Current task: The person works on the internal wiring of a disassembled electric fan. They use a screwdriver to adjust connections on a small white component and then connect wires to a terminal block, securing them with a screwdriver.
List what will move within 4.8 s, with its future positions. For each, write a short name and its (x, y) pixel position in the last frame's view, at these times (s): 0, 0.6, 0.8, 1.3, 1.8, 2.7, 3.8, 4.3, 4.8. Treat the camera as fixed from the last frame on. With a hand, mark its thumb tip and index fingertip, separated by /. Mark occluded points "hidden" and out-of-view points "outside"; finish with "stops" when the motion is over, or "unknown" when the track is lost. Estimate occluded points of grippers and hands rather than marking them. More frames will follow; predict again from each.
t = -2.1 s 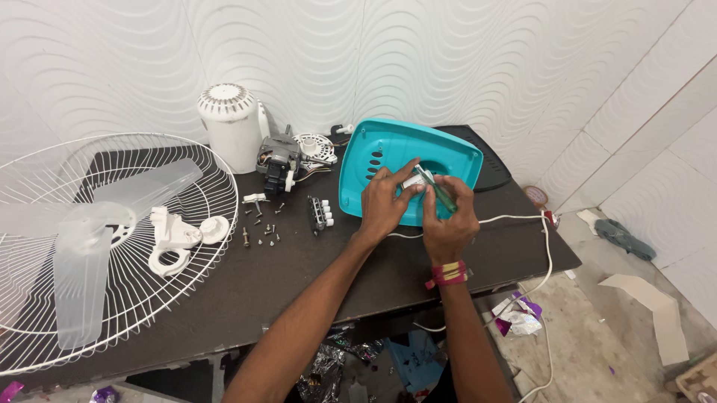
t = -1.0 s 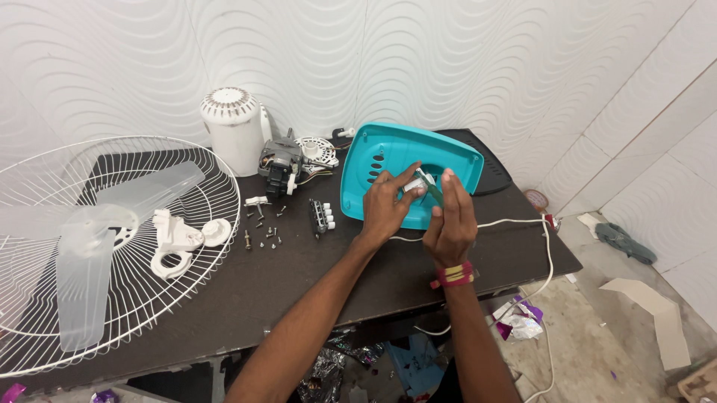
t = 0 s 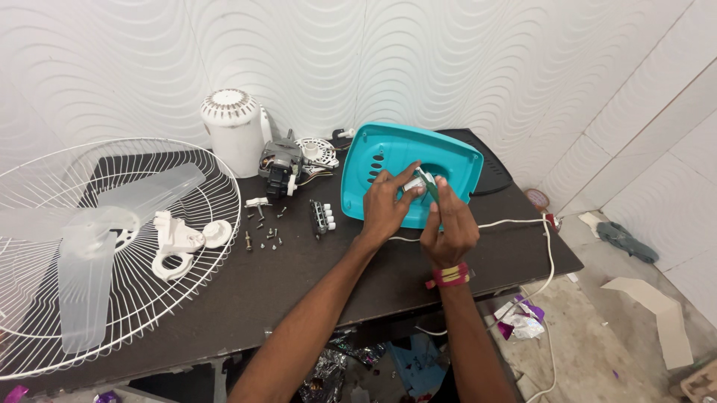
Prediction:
green-handled screwdriver: (431, 190) (433, 190) (426, 182) (425, 194) (433, 189) (431, 191) (431, 194) (444, 200) (456, 199)
left hand: (424, 190)/(418, 162) (422, 190)/(418, 162) (419, 190)/(419, 161) (416, 192)/(418, 162) (423, 191)/(419, 163) (423, 192)/(420, 163) (421, 191)/(418, 161) (424, 193)/(420, 160) (416, 177)/(401, 146)
right hand: (437, 198)/(443, 179) (434, 203)/(442, 187) (429, 195)/(427, 184) (414, 197)/(433, 201) (428, 204)/(434, 180) (426, 191)/(439, 173) (422, 196)/(440, 194) (429, 191)/(448, 191) (461, 190)/(471, 204)

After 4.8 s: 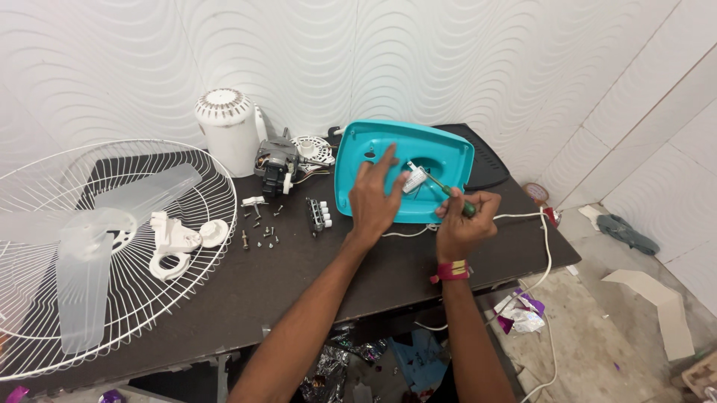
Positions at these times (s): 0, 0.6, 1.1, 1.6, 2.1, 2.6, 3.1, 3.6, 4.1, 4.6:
teal plastic fan base: (404, 160) (399, 164) (405, 174) stops
green-handled screwdriver: (450, 194) (445, 188) (431, 194) (430, 202) (431, 200) (424, 197) (423, 182) (426, 182) (430, 185) (452, 229)
left hand: (409, 172)/(393, 142) (378, 166)/(332, 138) (377, 169)/(368, 172) (388, 180)/(369, 170) stops
right hand: (455, 184)/(465, 199) (438, 186)/(443, 169) (417, 186)/(433, 168) (440, 202)/(441, 191) (442, 192)/(437, 188) (433, 192)/(440, 189) (444, 190)/(446, 184) (433, 186)/(442, 194) (441, 182)/(439, 195) (453, 224)/(448, 226)

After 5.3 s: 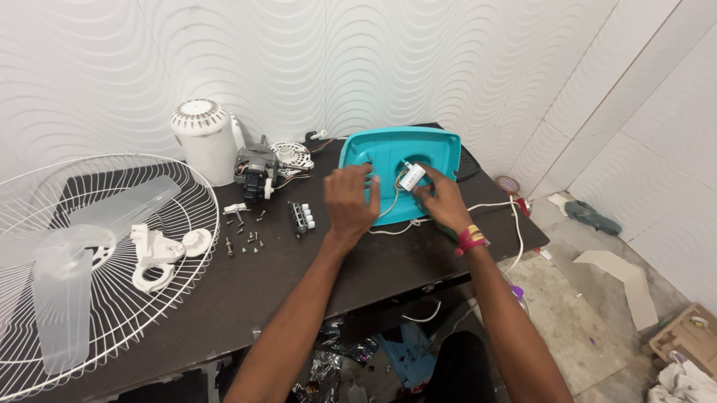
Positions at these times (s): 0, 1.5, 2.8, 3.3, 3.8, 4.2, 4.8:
left hand: (377, 177)/(370, 169) (389, 190)/(399, 178) (392, 192)/(388, 185) (387, 185)/(389, 174) (393, 183)/(385, 185) (387, 188)/(381, 186) (370, 170)/(373, 168)
right hand: (414, 190)/(416, 162) (411, 190)/(413, 180) (405, 178)/(404, 174) (408, 180)/(405, 170) (407, 181)/(404, 173) (398, 172)/(406, 174) (403, 171)/(395, 171)

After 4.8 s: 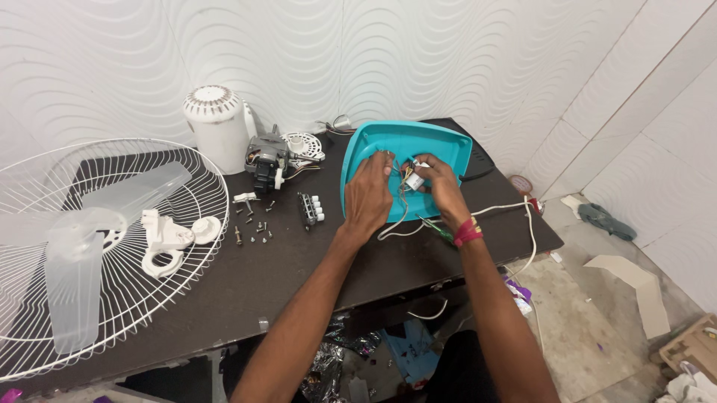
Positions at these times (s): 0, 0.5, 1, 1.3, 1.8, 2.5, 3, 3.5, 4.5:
left hand: (386, 165)/(389, 162) (389, 161)/(388, 162) (387, 161)/(388, 158) (407, 175)/(401, 158) (395, 172)/(387, 155) (392, 171)/(391, 157) (403, 172)/(400, 155) (392, 165)/(398, 153) (391, 179)/(397, 172)
right hand: (418, 167)/(410, 166) (402, 176)/(418, 163) (413, 174)/(419, 168) (415, 174)/(416, 166) (417, 172)/(422, 164) (418, 168)/(424, 161) (401, 192)/(412, 185) (425, 193)/(424, 197) (423, 190)/(424, 191)

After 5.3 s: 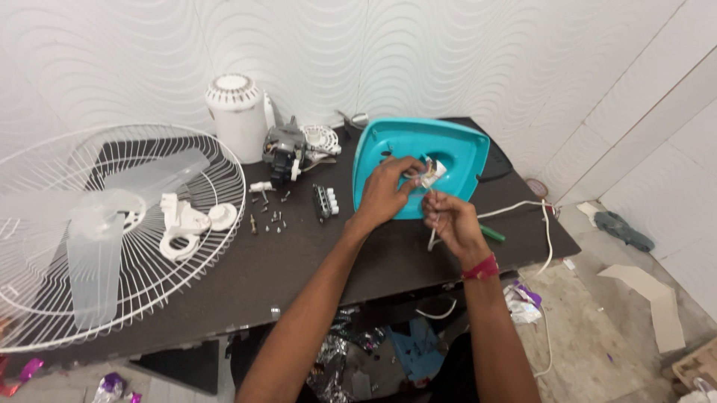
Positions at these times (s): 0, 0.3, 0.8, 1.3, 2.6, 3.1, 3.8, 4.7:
left hand: (420, 182)/(422, 169) (411, 194)/(412, 171) (401, 212)/(404, 190) (403, 202)/(403, 191) (392, 188)/(388, 185) (401, 198)/(401, 193) (400, 195)/(401, 189) (402, 192)/(398, 185)
right hand: (439, 201)/(436, 204) (433, 181)/(431, 204) (429, 187)/(431, 187) (431, 187)/(430, 185) (423, 191)/(426, 186) (418, 196)/(419, 191) (419, 193)/(416, 190) (408, 190)/(409, 187)

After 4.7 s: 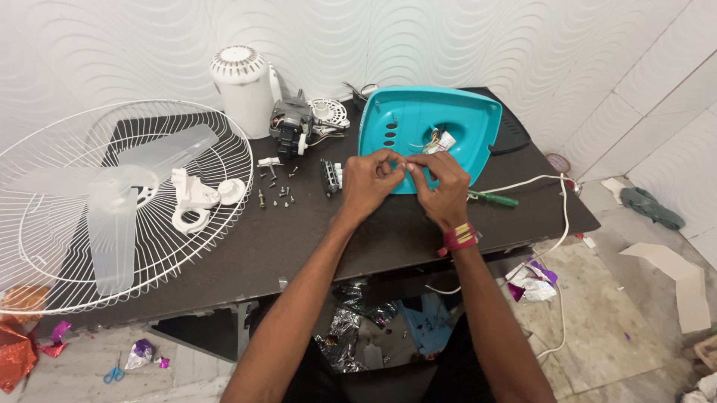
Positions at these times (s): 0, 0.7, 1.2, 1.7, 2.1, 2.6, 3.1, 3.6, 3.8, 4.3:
switch block with white buttons: (330, 176) (331, 173) (331, 171) (334, 171) (323, 153) (351, 163) (373, 178) (382, 174) (374, 171) (388, 175)
left hand: (404, 165)/(400, 158) (343, 141)/(341, 138) (339, 177)/(318, 160) (341, 177)/(316, 178) (312, 149)/(311, 148) (347, 154)/(349, 150) (383, 169)/(367, 138) (386, 177)/(371, 151) (382, 166)/(374, 144) (389, 179)/(392, 147)
right hand: (409, 162)/(410, 159) (403, 165)/(415, 148) (417, 158)/(417, 158) (412, 162)/(411, 157) (415, 162)/(411, 156) (423, 158)/(423, 157) (415, 162)/(417, 159) stops

